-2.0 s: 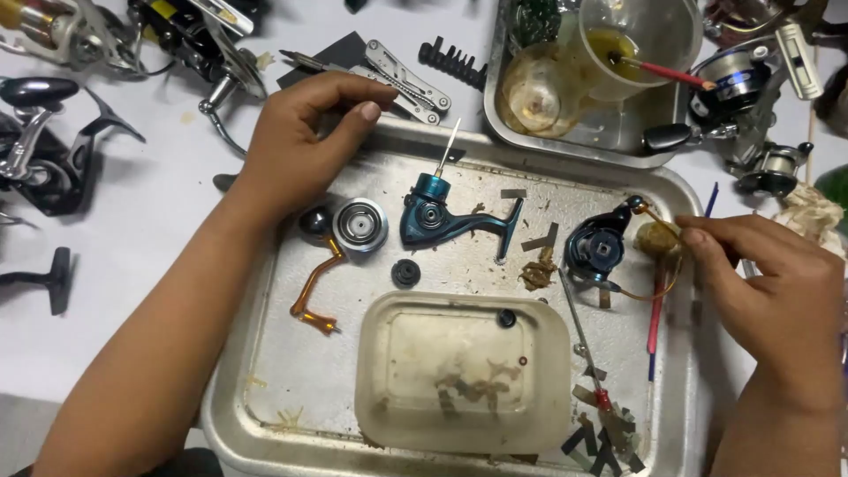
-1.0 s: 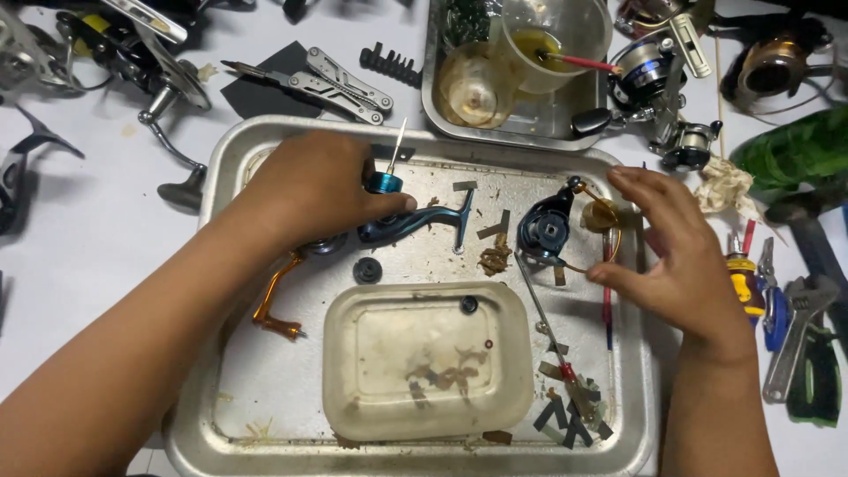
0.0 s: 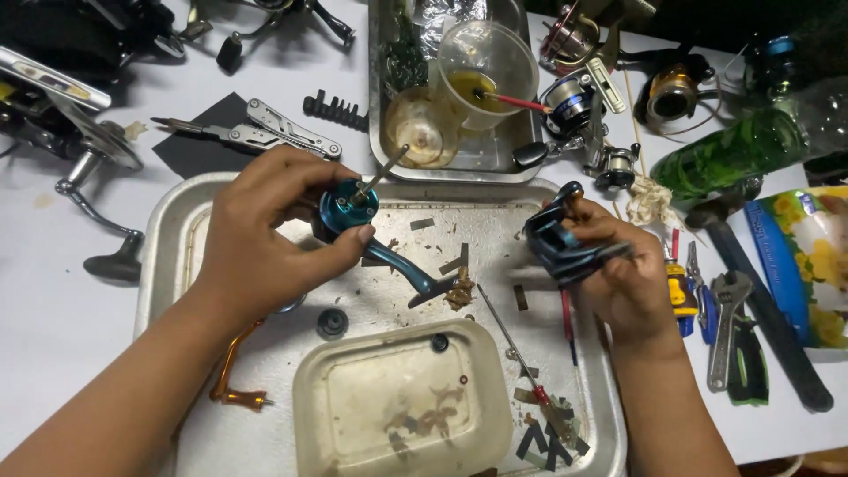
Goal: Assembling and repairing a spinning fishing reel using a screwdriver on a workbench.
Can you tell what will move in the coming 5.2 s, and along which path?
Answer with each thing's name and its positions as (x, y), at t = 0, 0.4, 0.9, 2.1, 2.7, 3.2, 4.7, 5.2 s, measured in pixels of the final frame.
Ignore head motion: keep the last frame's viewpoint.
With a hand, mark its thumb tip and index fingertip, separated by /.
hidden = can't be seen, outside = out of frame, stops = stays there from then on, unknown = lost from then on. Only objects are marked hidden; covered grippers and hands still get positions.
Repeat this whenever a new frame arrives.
teal reel body with shaft: (347, 223) (327, 215) (386, 253) (526, 353) (526, 342) (530, 333) (415, 270) (407, 270)
dark blue rotor with gold bail: (563, 244) (622, 211) (626, 219) (564, 250) (551, 249) (552, 247) (577, 225) (586, 229)
left hand: (363, 229)/(355, 184) (347, 220)/(337, 175) (405, 260)/(408, 203) (512, 373)/(566, 261) (514, 360)/(563, 252) (516, 350)/(571, 250) (430, 298)/(447, 227) (431, 287)/(435, 222)
right hand: (608, 265)/(581, 234) (691, 195)/(603, 182) (703, 202)/(607, 188) (611, 223)/(535, 245) (593, 232)/(535, 246) (601, 230)/(534, 241) (635, 214)/(558, 214) (655, 221)/(559, 211)

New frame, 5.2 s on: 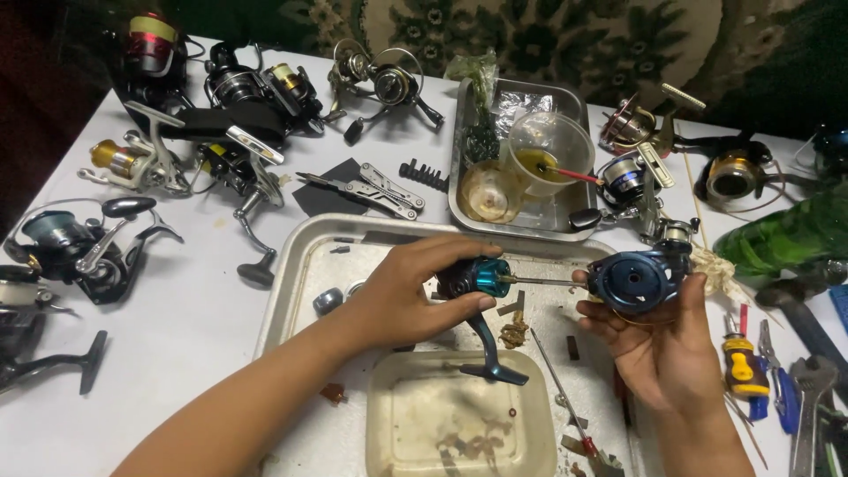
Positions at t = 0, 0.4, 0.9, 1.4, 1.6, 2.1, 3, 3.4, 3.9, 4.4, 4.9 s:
teal reel body with shaft: (473, 282) (466, 262) (455, 248) (457, 243) (446, 231) (377, 185) (337, 228) (345, 228) (347, 232) (346, 231) (329, 217)
dark blue rotor with gold bail: (633, 281) (643, 289) (644, 284) (645, 286) (651, 287) (667, 287) (623, 302) (645, 291) (631, 292) (610, 298) (597, 301)
left hand: (490, 301)/(497, 252) (475, 279)/(483, 236) (468, 268)/(468, 224) (467, 263)/(465, 219) (459, 249)/(452, 207) (368, 171)/(359, 149) (336, 229)/(330, 202) (349, 233)/(338, 201) (354, 237)/(339, 202) (352, 237)/(338, 201) (330, 222)/(323, 193)
right hand: (697, 276)/(608, 264) (702, 280)/(614, 262) (700, 274)/(618, 257) (701, 273)/(609, 258) (707, 277)/(608, 261) (693, 280)/(638, 262) (674, 292)/(650, 272) (687, 270)/(617, 272) (679, 278)/(619, 270) (652, 301)/(626, 277) (629, 324)/(626, 277)

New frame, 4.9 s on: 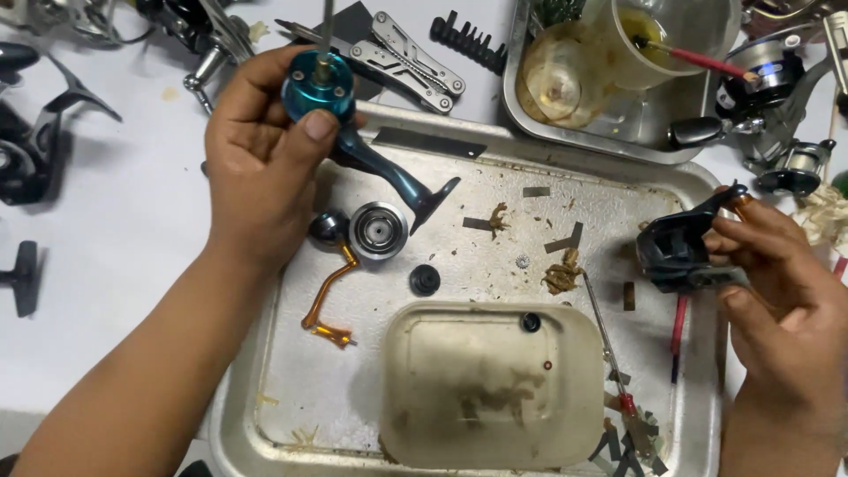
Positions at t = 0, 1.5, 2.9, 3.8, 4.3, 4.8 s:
teal reel body with shaft: (325, 109) (358, 145) (397, 178) (403, 189) (494, 202) (424, 95)
dark blue rotor with gold bail: (682, 252) (788, 234) (779, 218) (785, 222) (795, 228) outside
left hand: (327, 118)/(313, 62) (373, 170)/(342, 97) (403, 203)/(389, 154) (413, 208)/(405, 159) (511, 251)/(518, 155) (454, 137)/(405, 16)
right hand: (727, 292)/(731, 224) outside/(800, 178) (842, 223)/(779, 187) outside/(788, 185) outside/(836, 185) outside

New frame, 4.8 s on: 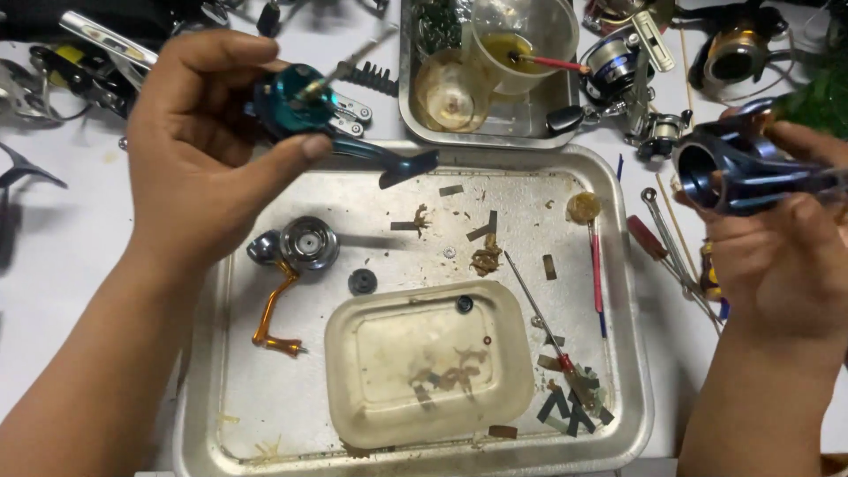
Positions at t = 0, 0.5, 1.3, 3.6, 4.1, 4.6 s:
teal reel body with shaft: (294, 114) (241, 145) (254, 156) hidden hidden hidden
dark blue rotor with gold bail: (735, 168) (526, 195) (506, 207) stops
translucent rectangular plastic tub: (428, 364) (428, 364) (428, 364) hidden (541, 353) (460, 364)
left hand: (328, 143)/(263, 59) (264, 159)/(200, 113) (245, 152)/(186, 131) unknown
right hand: (794, 200)/(783, 132) (525, 233)/(528, 175) (524, 248)/(507, 180) unknown

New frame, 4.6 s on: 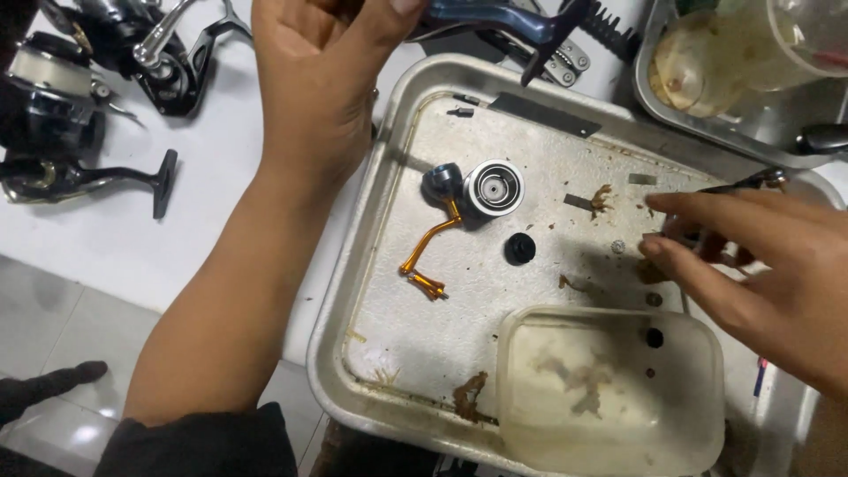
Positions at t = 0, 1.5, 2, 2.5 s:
thin red-handled brush: (752, 328) (752, 328) (755, 303) (780, 271)
right hand: (654, 242)/(654, 204) (811, 217)/(826, 210) (821, 272)/(847, 268) (811, 292)/(839, 275)

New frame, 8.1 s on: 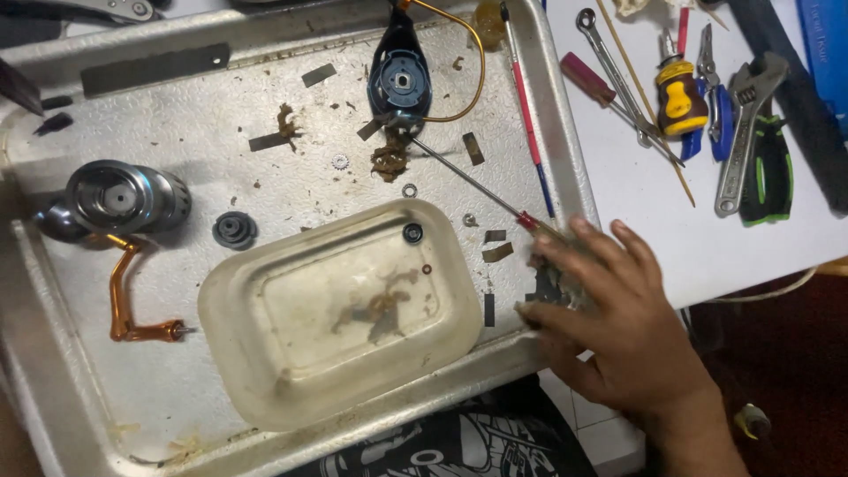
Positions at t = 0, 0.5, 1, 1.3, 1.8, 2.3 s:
long screwdriver with red and clear handle: (506, 207) (504, 206) (504, 212) (484, 203) stops
bunch of dark sandpaper strips: (554, 288) (528, 308) (533, 299) (527, 323) hidden hidden
right hand: (536, 340)/(521, 311) (496, 387)/(491, 340) (510, 352)/(507, 315) (508, 244)/(504, 226) (420, 261)/(415, 236) (427, 256)/(402, 219)

